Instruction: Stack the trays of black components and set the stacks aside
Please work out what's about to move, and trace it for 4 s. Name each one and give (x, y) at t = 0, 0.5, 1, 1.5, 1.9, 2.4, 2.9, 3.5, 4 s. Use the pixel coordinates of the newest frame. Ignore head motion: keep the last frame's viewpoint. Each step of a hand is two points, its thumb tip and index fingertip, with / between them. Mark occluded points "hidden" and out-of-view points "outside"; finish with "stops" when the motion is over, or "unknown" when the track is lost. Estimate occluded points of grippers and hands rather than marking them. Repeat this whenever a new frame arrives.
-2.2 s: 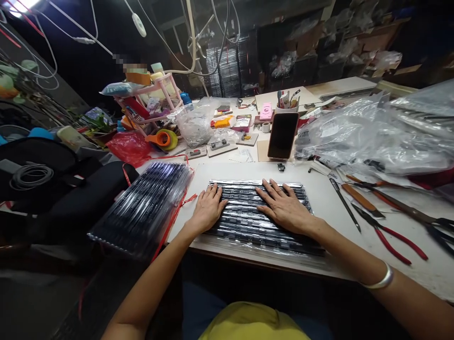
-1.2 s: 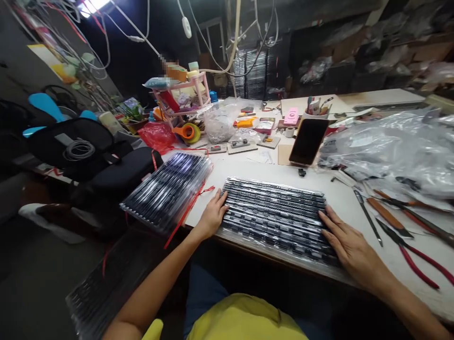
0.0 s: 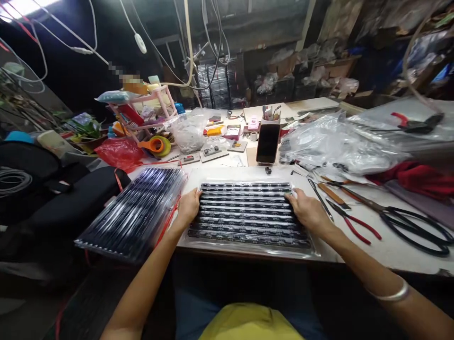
clear ribbed plastic tray: (247, 213) (248, 213) (248, 213) (248, 213) (248, 213) (242, 211) (246, 210) (271, 151) (298, 129)
left hand: (200, 189)/(199, 191) (226, 196)/(218, 185) (227, 198)/(219, 184) (228, 196)/(222, 184) (226, 198)/(219, 183) (202, 207)/(205, 194) (199, 210)/(202, 198) (173, 198)/(181, 193) (247, 181)/(250, 181)
right hand: (286, 192)/(292, 192) (263, 198)/(263, 189) (256, 194)/(254, 186) (228, 191)/(235, 186) (253, 215)/(252, 192) (272, 210)/(271, 195) (286, 202)/(289, 193) (319, 185)/(312, 170) (282, 187)/(276, 170)

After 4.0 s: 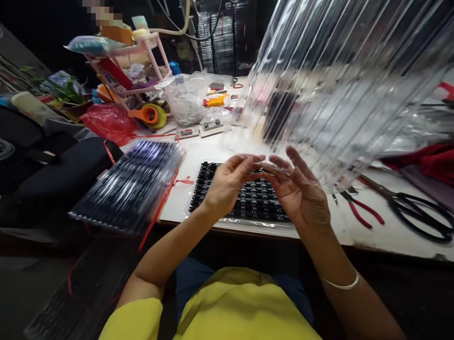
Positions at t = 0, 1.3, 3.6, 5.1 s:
clear ribbed plastic tray: (340, 80) (245, 156) (132, 148) (128, 151)
left hand: (255, 157)/(258, 157) (166, 162)/(172, 160) (84, 192)/(89, 193) (67, 202)/(79, 200)
right hand: (297, 166)/(291, 145) (329, 180)/(310, 170) (265, 164)/(267, 168) (220, 175)/(216, 174)

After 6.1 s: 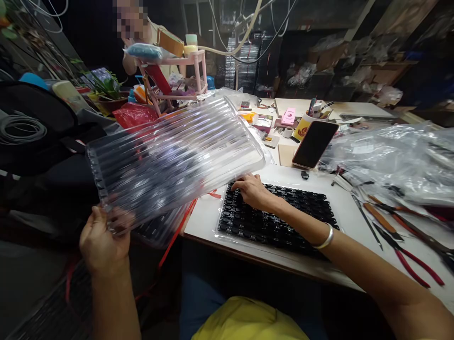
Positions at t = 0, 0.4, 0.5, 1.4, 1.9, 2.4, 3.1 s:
right hand: (242, 189)/(231, 193) (242, 185)/(230, 189) (242, 185)/(231, 190) (242, 180)/(235, 182) (236, 179)/(237, 174) (250, 187)/(243, 193) (230, 176)/(230, 168)

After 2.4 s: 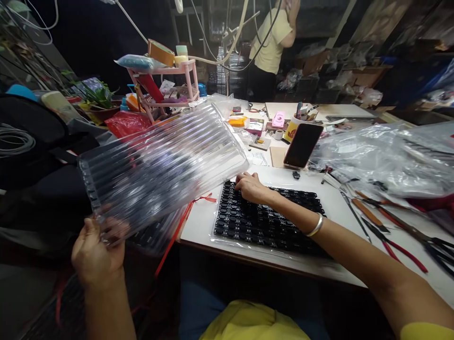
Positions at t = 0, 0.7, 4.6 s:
clear ribbed plastic tray: (166, 170) (165, 170) (195, 192)
left hand: (94, 214)/(108, 209) (95, 214)/(108, 210) (291, 304)/(294, 298)
right hand: (245, 189)/(238, 196) (224, 179)/(224, 172) (301, 300)/(284, 297)

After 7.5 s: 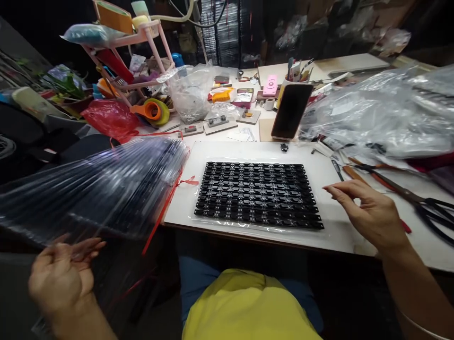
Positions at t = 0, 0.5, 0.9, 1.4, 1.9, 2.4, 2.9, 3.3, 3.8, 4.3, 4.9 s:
clear ribbed plastic tray: (96, 194) (224, 155) (204, 152) (184, 165) (158, 181) stops
left hand: (78, 232)/(77, 233) (154, 195)/(153, 189) (155, 185)/(159, 180) unknown
right hand: (329, 189)/(326, 188) (349, 161)/(325, 147) (327, 184)/(322, 188) (304, 214)/(301, 217) (404, 182)/(399, 183) (386, 182)/(394, 177) (383, 188)/(391, 181) (374, 180)/(381, 174) (308, 146)/(309, 141) unknown

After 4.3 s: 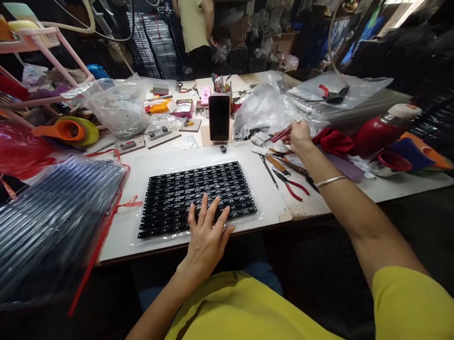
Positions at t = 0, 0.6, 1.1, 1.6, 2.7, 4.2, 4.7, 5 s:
clear ribbed plastic tray: (57, 217) (57, 217) (57, 217) (57, 217) outside (201, 196) stops
red-handled screwdriver: hidden (242, 194) (265, 182) (269, 176) (266, 182) stops
left hand: (228, 224)/(231, 209) (235, 223)/(233, 205) (191, 212)/(183, 189) outside outside (138, 200)/(141, 189) (156, 197)/(153, 185) (184, 196)/(173, 177)

